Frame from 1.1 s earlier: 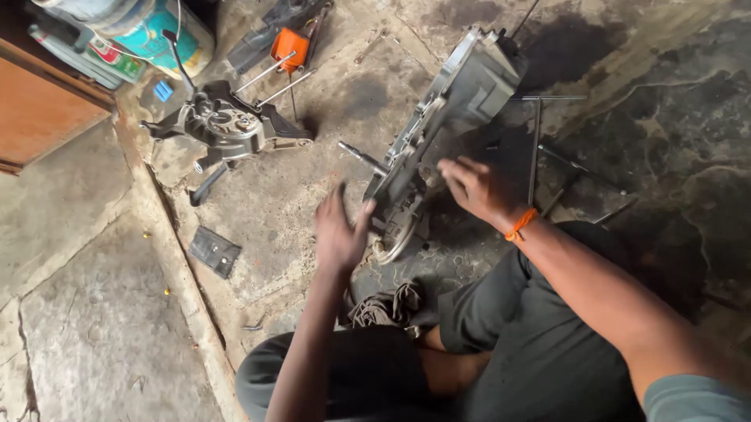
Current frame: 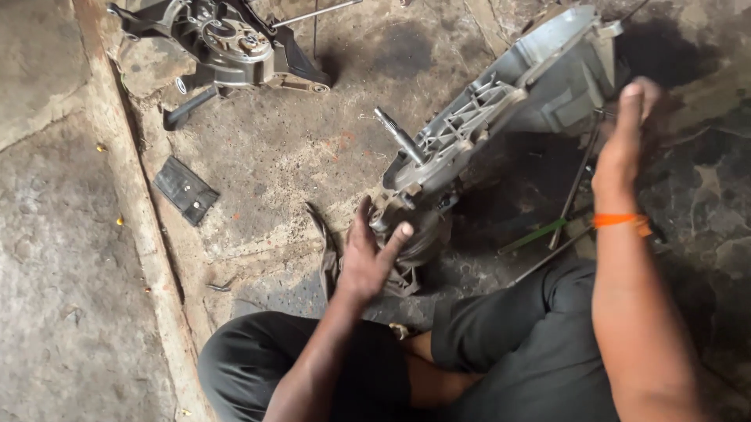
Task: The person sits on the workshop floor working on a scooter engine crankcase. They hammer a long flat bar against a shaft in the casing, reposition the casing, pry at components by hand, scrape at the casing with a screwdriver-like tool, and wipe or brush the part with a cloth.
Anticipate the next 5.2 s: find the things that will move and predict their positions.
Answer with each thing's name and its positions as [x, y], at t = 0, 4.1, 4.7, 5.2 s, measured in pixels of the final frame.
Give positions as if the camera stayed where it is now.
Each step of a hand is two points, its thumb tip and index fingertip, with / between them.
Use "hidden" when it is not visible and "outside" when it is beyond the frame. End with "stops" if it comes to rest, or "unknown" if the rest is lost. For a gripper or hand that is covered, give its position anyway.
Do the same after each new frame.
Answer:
silver scooter crankcase with shaft: [487, 131] [500, 128] [476, 150] [517, 143]
left hand: [415, 233]/[366, 195] [375, 159]/[365, 148] [331, 206]/[325, 202] [382, 233]/[378, 241]
right hand: [627, 95]/[631, 86] [643, 129]/[622, 147] [477, 197]/[494, 206] [493, 183]/[491, 183]

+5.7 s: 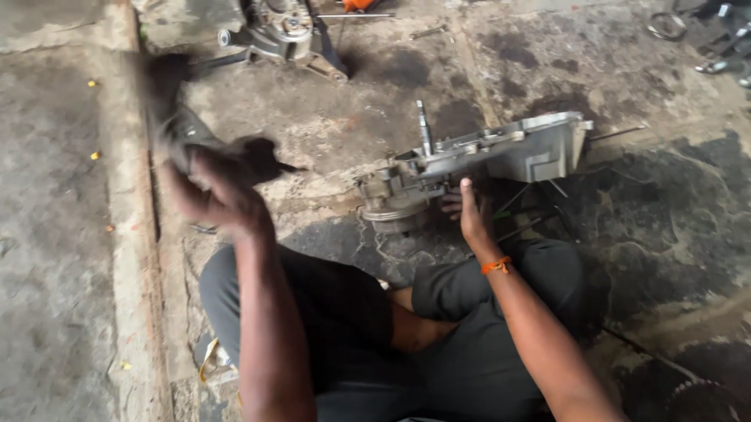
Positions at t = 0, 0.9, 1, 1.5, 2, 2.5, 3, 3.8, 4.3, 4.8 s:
silver scooter crankcase with shaft: [472, 162] [448, 156] [448, 156] [448, 156] [448, 156] [454, 172] [462, 179] [463, 174] [463, 172] [464, 168]
grey-brown rag: [199, 135] [348, 236] [429, 234] [471, 276] [458, 246] [436, 171] [448, 190] [463, 196] [470, 201] [448, 221]
left hand: [200, 149]/[219, 149] [411, 256]/[405, 270] [460, 303]/[445, 306] [408, 248]/[425, 250] [432, 251]/[432, 234] [451, 180]/[422, 175] [459, 182]/[428, 182] [453, 172]/[425, 179] [457, 173]/[432, 179] [448, 172]/[425, 180]
right hand: [467, 182]/[453, 190] [460, 232]/[421, 217] [463, 239]/[425, 221] [434, 276]/[436, 283] [454, 238]/[453, 231] [456, 196]/[448, 199] [454, 206]/[456, 198] [462, 218]/[471, 198] [475, 197]/[481, 188] [456, 219]/[451, 225]

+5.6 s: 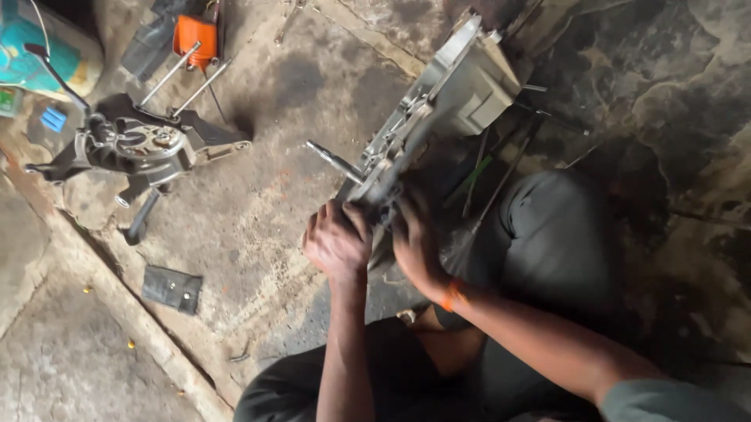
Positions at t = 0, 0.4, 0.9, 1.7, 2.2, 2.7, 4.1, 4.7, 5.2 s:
silver scooter crankcase with shaft: [417, 131] [418, 135] [409, 137] [404, 151] [411, 145] [409, 149] [391, 170] stops
grey-brown rag: [393, 209] [395, 195] [348, 230] [433, 96] [443, 140] [498, 93] [361, 304] [363, 337] [328, 317]
left hand: [343, 199]/[342, 209] [331, 202]/[343, 187] [316, 204]/[333, 184] [329, 210]/[340, 199] [344, 204]/[345, 196] [345, 210]/[347, 202] [325, 279]/[340, 270] [364, 304]/[371, 302] [326, 315]/[330, 315]
right hand: [400, 219]/[401, 193] [393, 193]/[399, 171] [371, 223]/[362, 197] [444, 124]/[433, 118] [408, 163]/[408, 140] [484, 85]/[525, 53] [376, 344]/[356, 338] [498, 155]/[492, 149] [548, 111]/[551, 106]

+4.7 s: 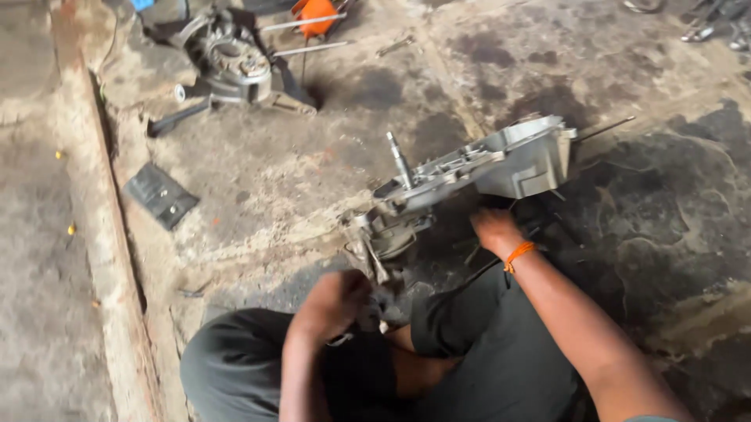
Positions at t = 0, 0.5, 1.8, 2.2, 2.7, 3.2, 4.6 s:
grey-brown rag: [366, 299] [336, 271] [352, 292] stops
T-handle socket wrench: [520, 227] [520, 227] [520, 227] [520, 227] [520, 227] [560, 236] [396, 328]
left hand: [363, 278]/[363, 282] [310, 279]/[312, 282] [349, 241]/[338, 264] [347, 237]/[340, 254] [348, 234]/[343, 249] [354, 235]/[346, 259] [400, 253]/[425, 269]
right hand: [481, 225]/[477, 220] [530, 209]/[530, 208] [463, 227]/[463, 224] [467, 235]/[466, 231] [501, 222]/[504, 224] [590, 196]/[589, 203] [535, 359]/[507, 372]

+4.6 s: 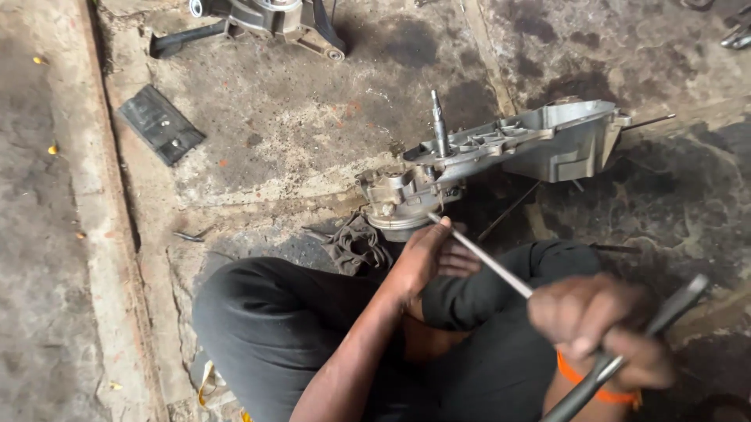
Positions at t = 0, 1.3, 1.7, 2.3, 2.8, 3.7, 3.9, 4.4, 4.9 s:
grey-brown rag: [356, 246] [356, 246] [356, 246] [356, 246] [356, 246] [401, 208] [404, 197] [413, 188] [393, 294]
T-handle socket wrench: [528, 293] [624, 284] [588, 293] [600, 288] [623, 255] stops
left hand: [445, 220]/[462, 240] [420, 166]/[423, 171] [420, 165]/[412, 173] [437, 171]/[427, 167] [449, 161]/[428, 160] [411, 160]/[408, 174] [410, 164]/[407, 173] [410, 172]/[402, 169] [421, 172]/[409, 158]
right hand: [621, 339]/[587, 348] [643, 319]/[640, 311] [584, 315]/[587, 317] [583, 327]/[584, 314] [533, 267]/[534, 254] [428, 189]/[427, 161] [412, 208]/[426, 168] [426, 194]/[448, 149] [423, 282]/[427, 274]

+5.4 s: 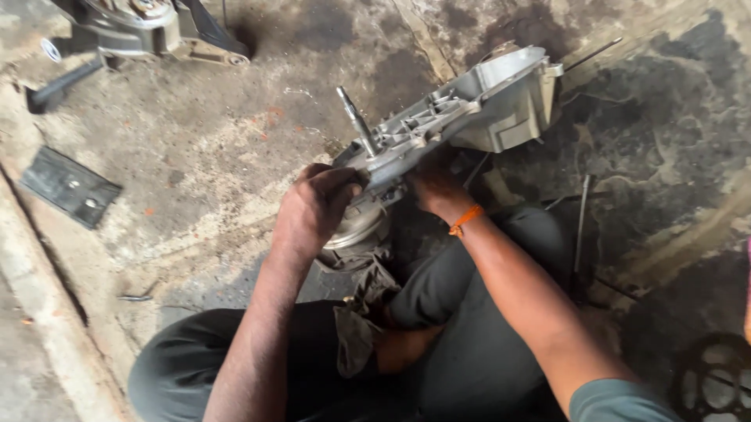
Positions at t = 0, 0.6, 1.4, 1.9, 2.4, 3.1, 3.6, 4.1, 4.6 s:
long flat blue-green blade: hidden hidden [479, 223] [517, 148] [494, 202] [502, 195] [497, 198] [493, 195] [501, 187]
left hand: [355, 189]/[352, 173] [356, 208]/[361, 175] [360, 208]/[349, 176] [373, 206]/[359, 149] [358, 208]/[367, 147] [342, 161]/[380, 161] [342, 159]/[379, 161] [346, 165]/[378, 168] [358, 166]/[383, 171]
right hand: [419, 197]/[410, 178] [429, 210]/[417, 203] [514, 168]/[526, 126] [410, 159]/[406, 143] [400, 171]/[402, 159] [403, 181]/[404, 168] [396, 187]/[396, 173] stops

